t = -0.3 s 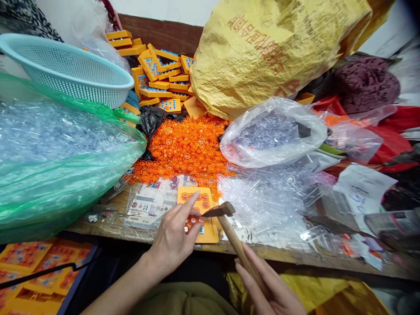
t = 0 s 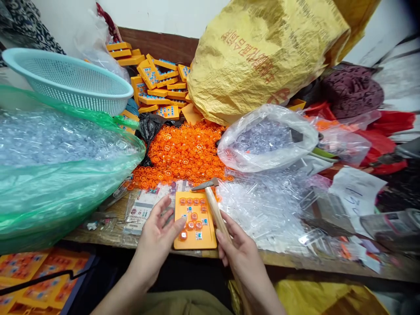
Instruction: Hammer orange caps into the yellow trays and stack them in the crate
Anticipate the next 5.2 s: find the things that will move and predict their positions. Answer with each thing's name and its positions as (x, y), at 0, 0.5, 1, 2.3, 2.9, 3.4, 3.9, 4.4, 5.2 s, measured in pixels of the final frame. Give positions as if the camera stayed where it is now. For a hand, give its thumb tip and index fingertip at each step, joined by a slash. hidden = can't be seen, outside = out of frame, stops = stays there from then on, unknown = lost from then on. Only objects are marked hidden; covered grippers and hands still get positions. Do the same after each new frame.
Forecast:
wooden-handled hammer: (218, 219) (212, 242) stops
yellow tray with orange caps: (194, 220) (171, 232) (188, 229) (189, 238) (189, 225) (185, 214) stops
left hand: (179, 213)/(168, 195) (168, 227)/(160, 208) (171, 212)/(175, 202) (183, 216)/(183, 209) (179, 200)/(183, 198) (182, 212)/(178, 193) (184, 220)/(176, 194) (181, 229)/(172, 198) (183, 232)/(173, 204)
right hand: (218, 229)/(219, 211) (210, 209)/(206, 199) (211, 204)/(199, 201) (195, 219)/(203, 196) (233, 135)/(236, 133) (241, 148)/(233, 147) (209, 219)/(214, 209) (195, 220)/(203, 211) (194, 223)/(203, 216)

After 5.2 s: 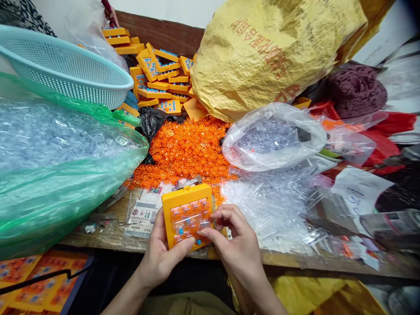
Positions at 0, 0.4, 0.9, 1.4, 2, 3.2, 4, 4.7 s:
yellow tray with orange caps: (190, 219) (189, 219) (195, 225) (201, 232) (200, 229) (176, 223) (185, 214) (181, 222)
left hand: (192, 237)/(178, 205) (192, 230)/(181, 202) (199, 233)/(186, 203) (184, 213)/(191, 204) (212, 258)/(191, 212) (187, 238)/(170, 196) (172, 214)/(167, 198) (167, 221)/(163, 204)
right hand: (202, 226)/(212, 218) (205, 217)/(213, 205) (226, 188)/(221, 177) (219, 229)/(218, 231) (222, 257)/(211, 255) unknown

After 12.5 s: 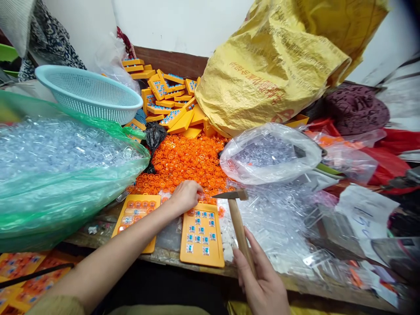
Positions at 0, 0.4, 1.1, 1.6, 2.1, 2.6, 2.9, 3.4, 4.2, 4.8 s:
wooden-handled hammer: hidden (235, 244) (227, 242) (239, 241) (240, 244) (242, 248) (236, 249) (241, 250) (254, 251) (247, 252)
left hand: (196, 194)/(203, 195) (200, 213)/(203, 216) (198, 213)/(200, 195) (198, 205)/(201, 197) (194, 199)/(204, 198) (207, 213)/(212, 212) (208, 215)/(210, 220) (192, 208)/(199, 205) (216, 214)/(219, 204) (215, 215)/(217, 213)

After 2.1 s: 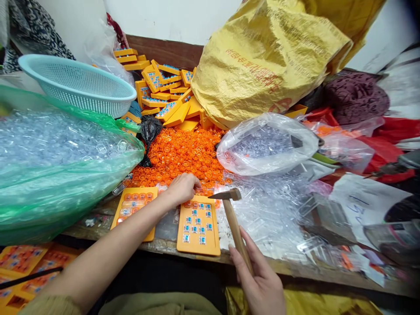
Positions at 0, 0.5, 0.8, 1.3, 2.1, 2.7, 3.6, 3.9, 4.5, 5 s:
wooden-handled hammer: (236, 233) (237, 237) (231, 238) (236, 238) (249, 239) (242, 240) (246, 234) (248, 242) (242, 248) (242, 250)
left hand: (191, 192)/(201, 190) (203, 204)/(208, 203) (204, 206)/(206, 211) (188, 200)/(195, 197) (212, 205)/(215, 196) (211, 206)/(214, 204) (204, 187)/(210, 188) (194, 193)/(200, 192) (211, 215)/(214, 216) (208, 215)/(214, 207)
right hand: (234, 251)/(237, 229) (235, 255)/(238, 233) (234, 257)/(232, 233) (240, 258)/(239, 234) (247, 259)/(251, 239) (243, 257)/(242, 237) (244, 251)/(247, 234) (246, 261)/(249, 243) (243, 269)/(244, 246) (247, 276)/(250, 251)

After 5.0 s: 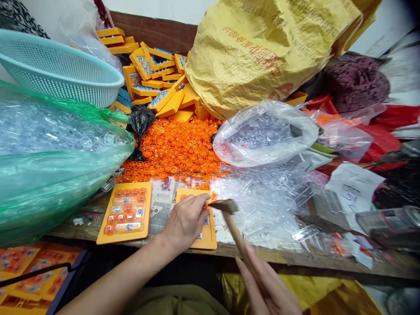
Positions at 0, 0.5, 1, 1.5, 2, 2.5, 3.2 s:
wooden-handled hammer: (239, 242) (248, 235) (244, 243) (233, 247) (233, 247) (232, 247) (229, 249)
left hand: (204, 208)/(211, 201) (182, 183)/(190, 184) (189, 200)/(196, 184) (191, 215)/(199, 192) (192, 216)/(196, 186) (188, 213)/(196, 186) (195, 217)/(203, 184)
right hand: (244, 268)/(247, 244) (244, 258)/(250, 235) (241, 269)/(245, 245) (236, 274)/(237, 249) unknown

